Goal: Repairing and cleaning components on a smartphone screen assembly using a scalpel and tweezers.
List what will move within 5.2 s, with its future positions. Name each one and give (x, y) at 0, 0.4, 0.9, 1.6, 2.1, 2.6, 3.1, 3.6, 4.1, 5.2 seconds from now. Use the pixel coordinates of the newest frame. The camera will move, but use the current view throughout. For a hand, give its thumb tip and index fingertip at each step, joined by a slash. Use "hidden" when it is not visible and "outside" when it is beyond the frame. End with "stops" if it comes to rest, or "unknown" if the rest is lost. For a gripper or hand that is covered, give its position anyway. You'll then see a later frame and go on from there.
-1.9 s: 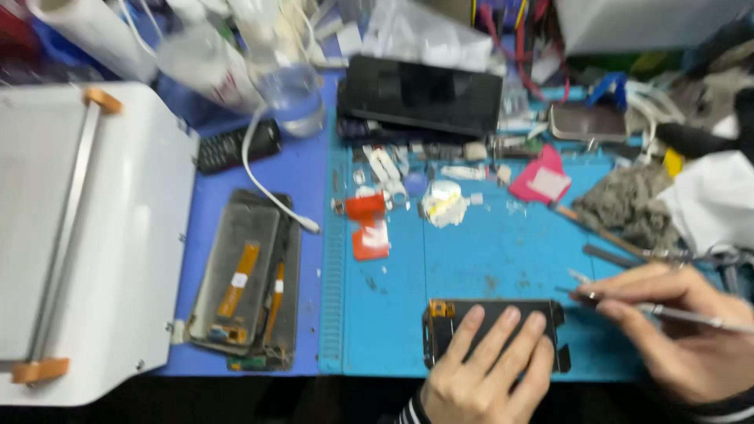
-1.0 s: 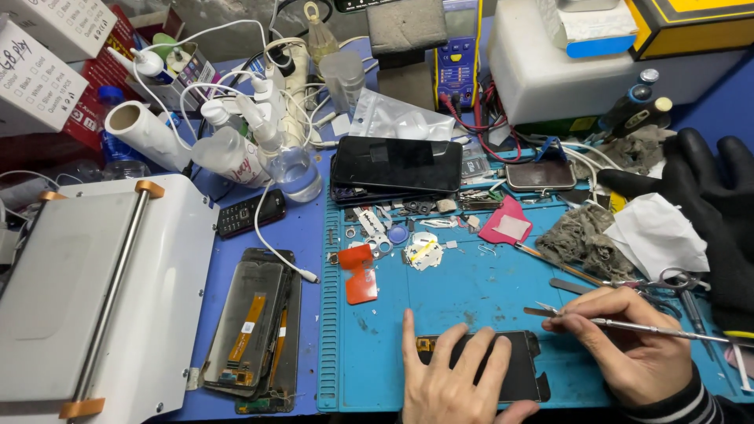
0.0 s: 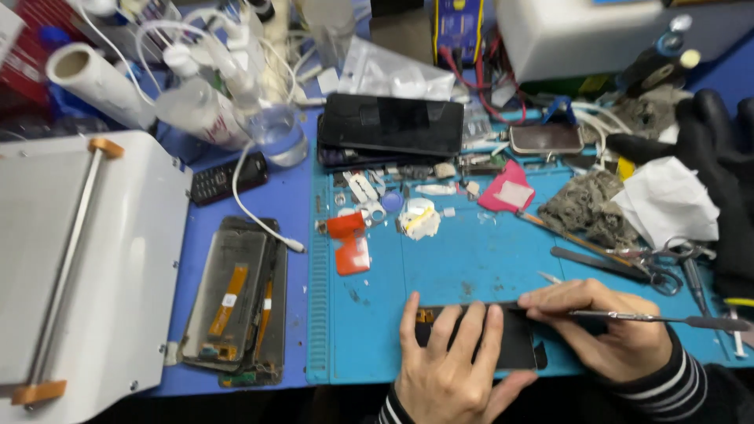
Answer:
black phone screen assembly with orange flex circuit: (477, 338) (459, 337) (455, 346) (459, 349) stops
silver flat-bladed scalpel tool: (630, 317) (615, 327) (604, 338) (597, 334) (569, 318) (615, 319) (596, 322) (589, 322) (633, 327) (625, 327)
left hand: (535, 372)/(495, 311) (487, 341)/(491, 325) (490, 357)/(492, 332) (494, 363)/(499, 337) (491, 362)/(499, 337) (500, 355)/(503, 338) (500, 355)/(504, 338) (497, 365)/(506, 336) (499, 356)/(504, 341) (494, 357)/(501, 338)
right hand: (544, 320)/(538, 309) (546, 312)/(560, 330) (541, 327)/(540, 339) (539, 329)/(526, 334) (518, 325)/(535, 322) (564, 331)/(566, 338) (541, 332)/(550, 325) (526, 327)/(533, 326) (565, 329)/(558, 330) (567, 329)/(563, 332)

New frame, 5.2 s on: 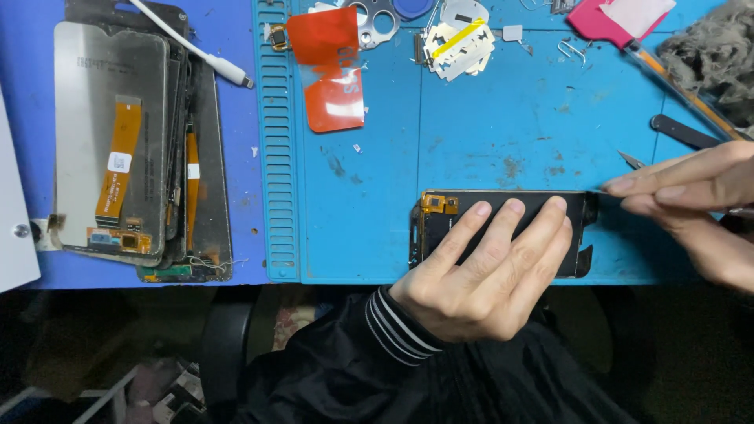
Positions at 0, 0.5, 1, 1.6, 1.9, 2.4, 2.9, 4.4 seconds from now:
black phone screen assembly with orange flex circuit: (503, 233) (502, 235) (503, 235) (507, 238) (505, 237) (518, 244) (516, 239) (495, 238)
silver flat-bladed scalpel tool: (733, 211) (710, 221) (715, 213) (712, 214) (705, 210) (721, 209) (696, 231) (627, 206)
left hand: (559, 253)/(568, 221) (566, 248)/(563, 223) (567, 250)/(566, 224) (571, 256)/(571, 227) (564, 268)/(573, 224) (578, 274)/(586, 228) (574, 265)/(577, 241) (543, 271)/(551, 244)
right hand: (634, 201)/(623, 204) (600, 202)/(604, 211) (605, 201)/(624, 195) (603, 212)/(620, 207) (596, 207)/(601, 203) (598, 209)/(609, 216) (556, 214)/(545, 217) (508, 199)/(526, 213)

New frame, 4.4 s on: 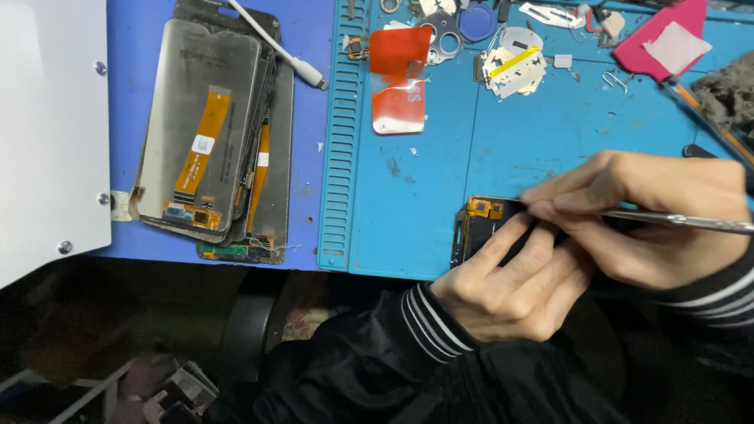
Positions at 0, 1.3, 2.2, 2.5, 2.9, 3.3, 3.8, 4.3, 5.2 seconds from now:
black phone screen assembly with orange flex circuit: (530, 243) (528, 245) (523, 247) (529, 249) (547, 232) (568, 252) (615, 279) (614, 321) (632, 293)
silver flat-bladed scalpel tool: (660, 219) (633, 211) (620, 215) (627, 214) outside outside outside outside outside
left hand: (577, 274)/(582, 253) (571, 275)/(569, 271) (566, 277)/(566, 274) (571, 277)/(577, 271) (633, 306)/(636, 226) (667, 306)/(618, 208) outside/(692, 233) (750, 401)/outside (668, 393)/(711, 370)
right hand: (547, 207)/(563, 221) (516, 209)/(542, 216) (514, 212)/(538, 219) (526, 210)/(536, 211) (745, 182)/(717, 172) outside outside outside outside

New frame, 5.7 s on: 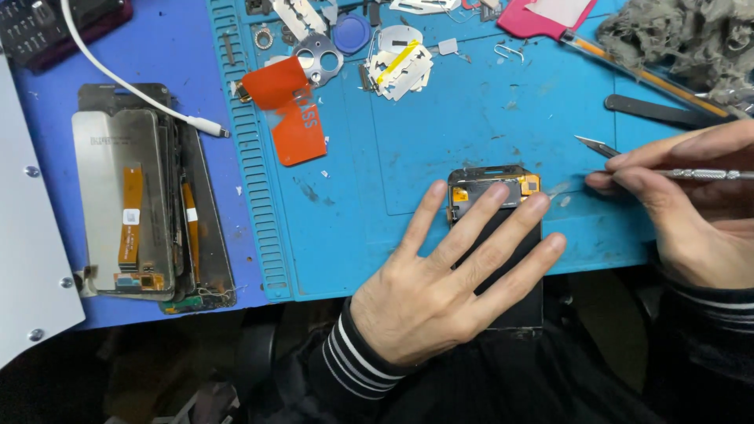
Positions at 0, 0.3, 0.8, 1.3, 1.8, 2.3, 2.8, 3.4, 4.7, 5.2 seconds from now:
silver flat-bladed scalpel tool: (701, 174) (687, 180) (655, 206) (666, 217) (650, 205) (652, 213) (647, 207) (651, 197) (643, 208) (653, 195)
left hand: (521, 273)/(560, 238) (517, 263)/(546, 226) (516, 246)/(532, 215) (511, 249)/(526, 214) (514, 249)/(526, 216) stops
right hand: (626, 147)/(677, 141) (617, 154)/(653, 163) (585, 169)/(599, 190) (593, 192)/(574, 183) (583, 167)/(588, 195) (575, 171)/(575, 194) (575, 170)/(584, 199) (577, 159)/(589, 196) (561, 172)/(560, 176) (574, 156)/(568, 186)

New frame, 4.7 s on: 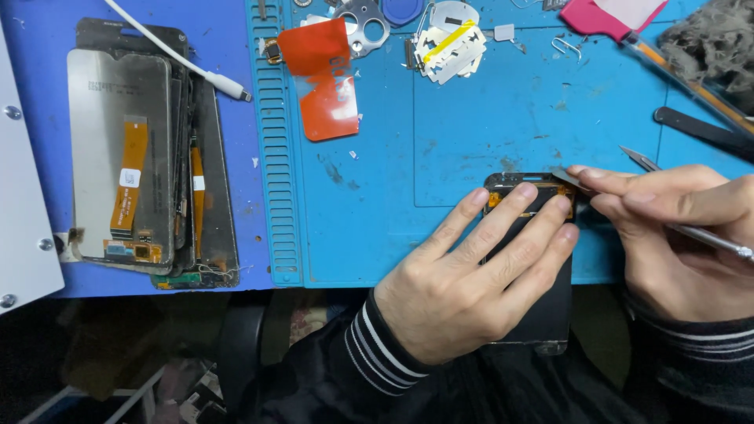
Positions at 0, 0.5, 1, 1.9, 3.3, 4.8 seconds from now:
silver flat-bladed scalpel tool: (690, 232) (699, 219) (695, 222) (697, 229) (708, 206) (690, 211)
right hand: (603, 184)/(601, 189) (615, 169)/(605, 199) (605, 169)/(601, 196) (609, 172)/(603, 200) (614, 165)/(611, 191) (595, 175)/(640, 200)

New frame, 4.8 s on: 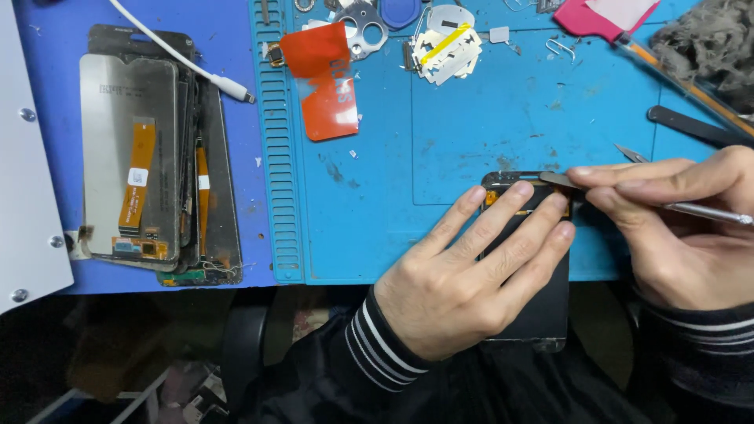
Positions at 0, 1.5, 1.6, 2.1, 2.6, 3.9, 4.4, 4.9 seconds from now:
right hand: (592, 174)/(636, 199) (592, 178)/(637, 198) (602, 176)/(645, 203) (599, 178)/(646, 205) (599, 175)/(640, 208) (606, 167)/(618, 212) (593, 177)/(644, 202) (589, 176)/(640, 201)

